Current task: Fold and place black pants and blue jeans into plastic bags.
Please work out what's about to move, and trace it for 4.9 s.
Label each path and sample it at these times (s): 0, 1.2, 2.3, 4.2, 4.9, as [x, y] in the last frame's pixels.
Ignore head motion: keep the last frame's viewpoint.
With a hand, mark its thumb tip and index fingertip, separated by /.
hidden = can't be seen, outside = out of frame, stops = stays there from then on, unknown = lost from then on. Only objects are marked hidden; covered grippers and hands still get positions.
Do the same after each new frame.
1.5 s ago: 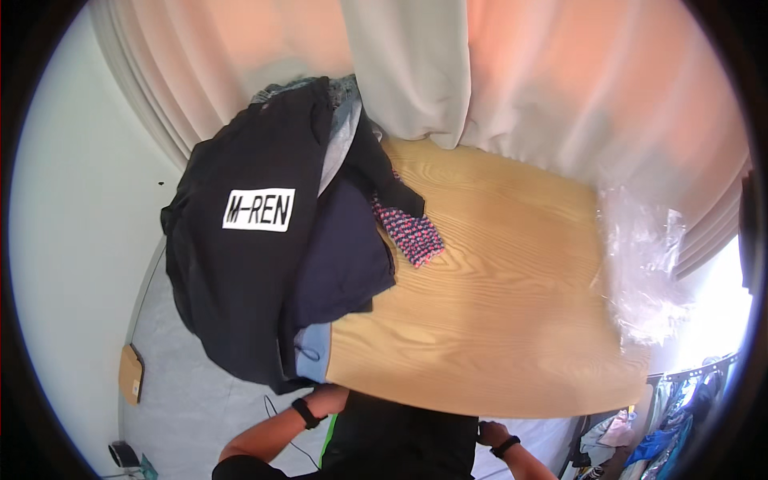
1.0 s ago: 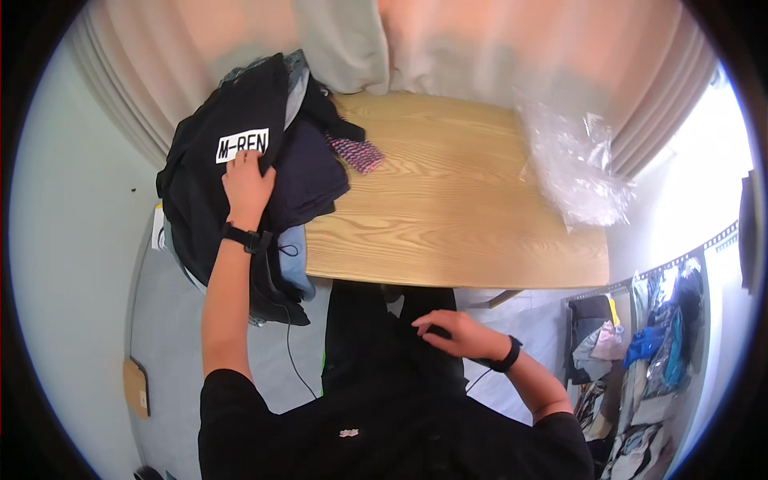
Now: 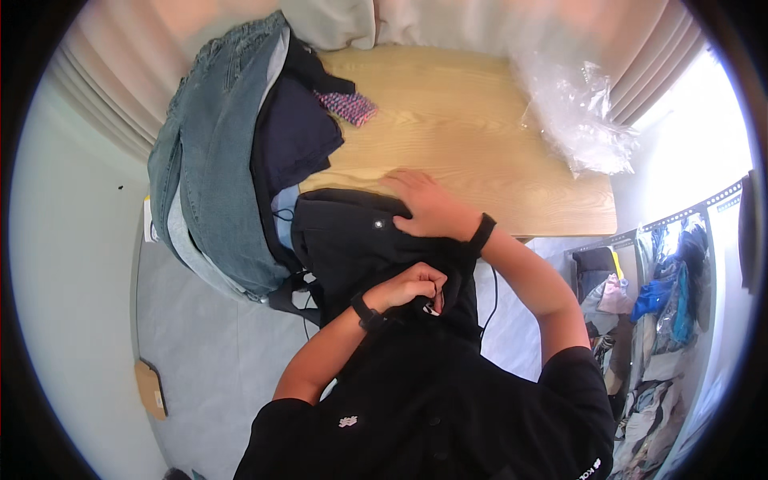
black pants with white M-REN patch: [366, 246] [422, 304] [504, 269] [418, 215] [430, 212]
left hand: [435, 293]/[429, 294] [395, 289]/[393, 276] [296, 234]/[295, 229] [307, 302]/[316, 306] [235, 285]/[229, 278]
right hand: [401, 215]/[392, 176] [495, 318]/[506, 282] [719, 299]/[717, 287] [535, 266]/[530, 255] [603, 273]/[606, 257]

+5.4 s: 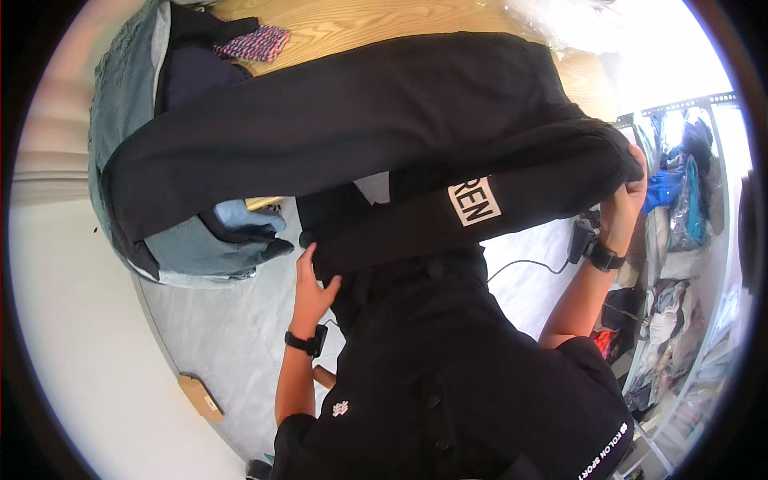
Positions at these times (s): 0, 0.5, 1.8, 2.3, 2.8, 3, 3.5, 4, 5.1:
black pants with white M-REN patch: [384, 126] [401, 110] [358, 151] [353, 173] [346, 150] [355, 149] [361, 145] [387, 114] [375, 131]
left hand: [340, 275]/[314, 244] [472, 202]/[483, 163] [222, 307]/[220, 302] [164, 313]/[162, 302] [130, 227]/[122, 222] [135, 253]/[128, 238] [102, 252]/[98, 243] [118, 199]/[120, 198] [127, 206]/[126, 226]
right hand: [612, 174]/[623, 144] [589, 166]/[602, 155] [641, 131]/[632, 121] [638, 106]/[631, 99] [566, 83]/[564, 75] [564, 97]/[561, 80] [565, 94]/[563, 78] [617, 56]/[616, 47] [588, 86]/[597, 86]

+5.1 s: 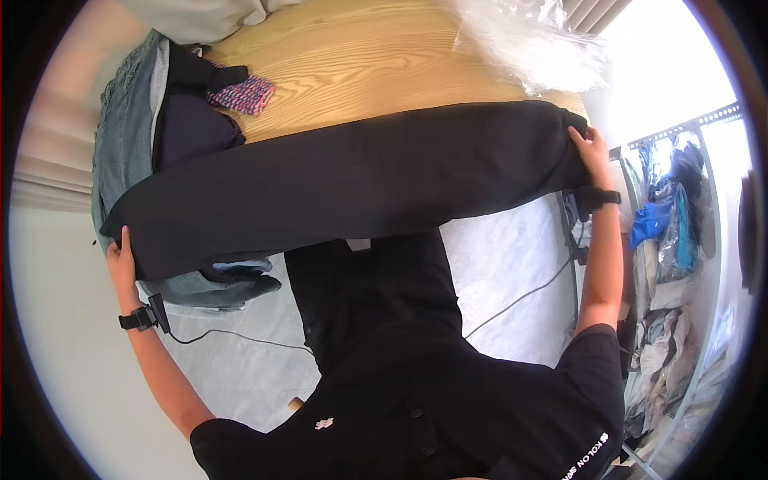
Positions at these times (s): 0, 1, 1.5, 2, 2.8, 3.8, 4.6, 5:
black pants with white M-REN patch: [360, 178] [318, 187] [338, 188] [406, 168] [396, 168] [399, 169] [398, 165] [397, 174]
left hand: [129, 226]/[127, 244] [139, 251]/[139, 260] [143, 240]/[147, 232] [297, 174]/[284, 135] [342, 198]/[349, 176] [375, 190]/[373, 152] [367, 135]/[361, 124] [352, 206]/[340, 169]
right hand: [575, 128]/[585, 126] [578, 111]/[591, 113] [571, 106]/[583, 110] [570, 110]/[582, 109] [589, 158]/[578, 154] [586, 145]/[575, 133] [592, 149]/[579, 132] [599, 144]/[588, 125]

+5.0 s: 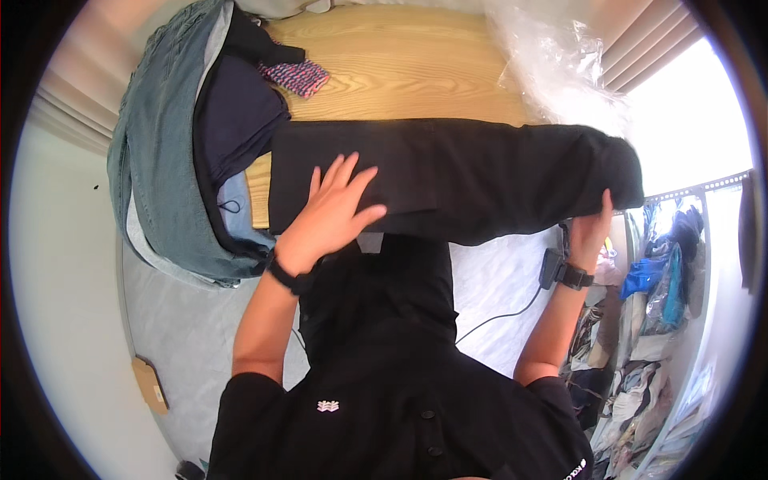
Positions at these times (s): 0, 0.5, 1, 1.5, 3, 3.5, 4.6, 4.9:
black pants with white M-REN patch: [438, 180] [351, 171] [358, 170] [461, 141] stops
clear plastic bag: hidden hidden hidden hidden [395, 99] [393, 77] [328, 84] [330, 90]
left hand: [382, 204]/[377, 167] [281, 167]/[277, 160] [283, 182]/[265, 164] [373, 218]/[370, 207] [319, 165]/[348, 182] [313, 164]/[318, 174] [289, 167]/[297, 182] [301, 177]/[299, 182]
right hand: [610, 189]/[603, 171] [368, 218]/[346, 176] [448, 206]/[468, 163] [564, 90]/[566, 61] [498, 143]/[486, 137] [529, 110]/[526, 84] [534, 109]/[539, 83] [543, 108]/[553, 91]

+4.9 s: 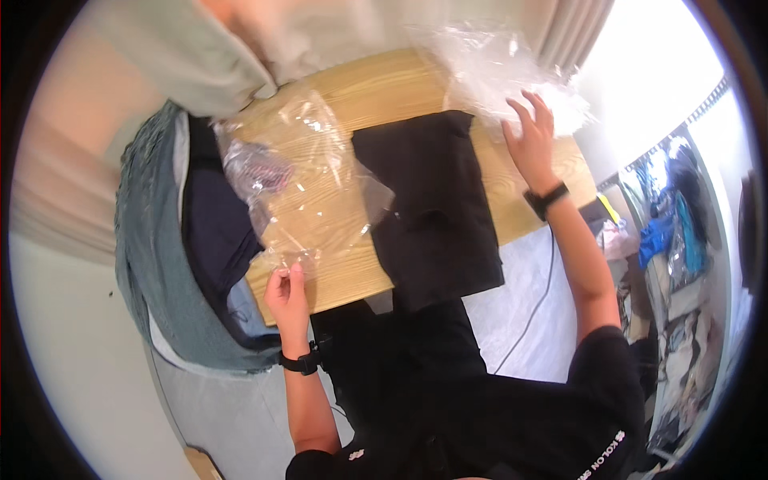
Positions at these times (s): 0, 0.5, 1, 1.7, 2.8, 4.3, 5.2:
black pants with white M-REN patch: [428, 210] [418, 230] [427, 262] [467, 275] [376, 287] [386, 249] [368, 231]
clear plastic bag: [300, 180] [207, 177] [255, 130] [270, 136] [333, 148] [359, 161] [349, 181]
left hand: [298, 268]/[299, 273] [143, 191]/[118, 185] [319, 124]/[290, 109] [343, 150]/[330, 138] [324, 218]/[316, 213] [309, 232]/[304, 212] [326, 272]/[312, 243]
right hand: [506, 127]/[509, 107] [469, 193]/[454, 193] [469, 255]/[442, 243] [514, 276]/[479, 261] [401, 284]/[389, 262] [421, 193]/[408, 189] [409, 208]/[398, 189]

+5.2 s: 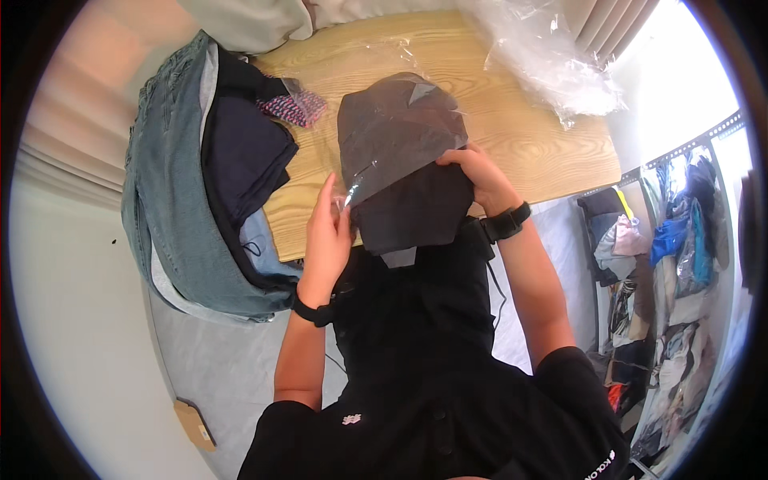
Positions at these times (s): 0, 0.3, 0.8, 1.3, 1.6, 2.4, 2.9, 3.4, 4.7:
black pants with white M-REN patch: [404, 164] [388, 165] [404, 174] [391, 154] [381, 146] [376, 151] [376, 142] [385, 137] [425, 50]
clear plastic bag: [384, 120] [380, 92] [379, 119] [371, 79] [356, 81] [363, 113] [369, 133] [384, 139] [424, 46]
left hand: [348, 211]/[338, 179] [349, 210]/[340, 170] [344, 211]/[344, 168] [398, 133]/[415, 115] [380, 122]/[396, 98] [335, 184]/[333, 159] [344, 219]/[334, 188] [379, 230]/[357, 170] [414, 95]/[413, 70]
right hand: [443, 153]/[433, 135] [414, 128]/[403, 104] [431, 146]/[420, 131] [408, 112]/[405, 99] [390, 94]/[400, 79] [395, 149]/[401, 115] [401, 150]/[394, 127] [447, 191]/[471, 142] [460, 185]/[460, 168]

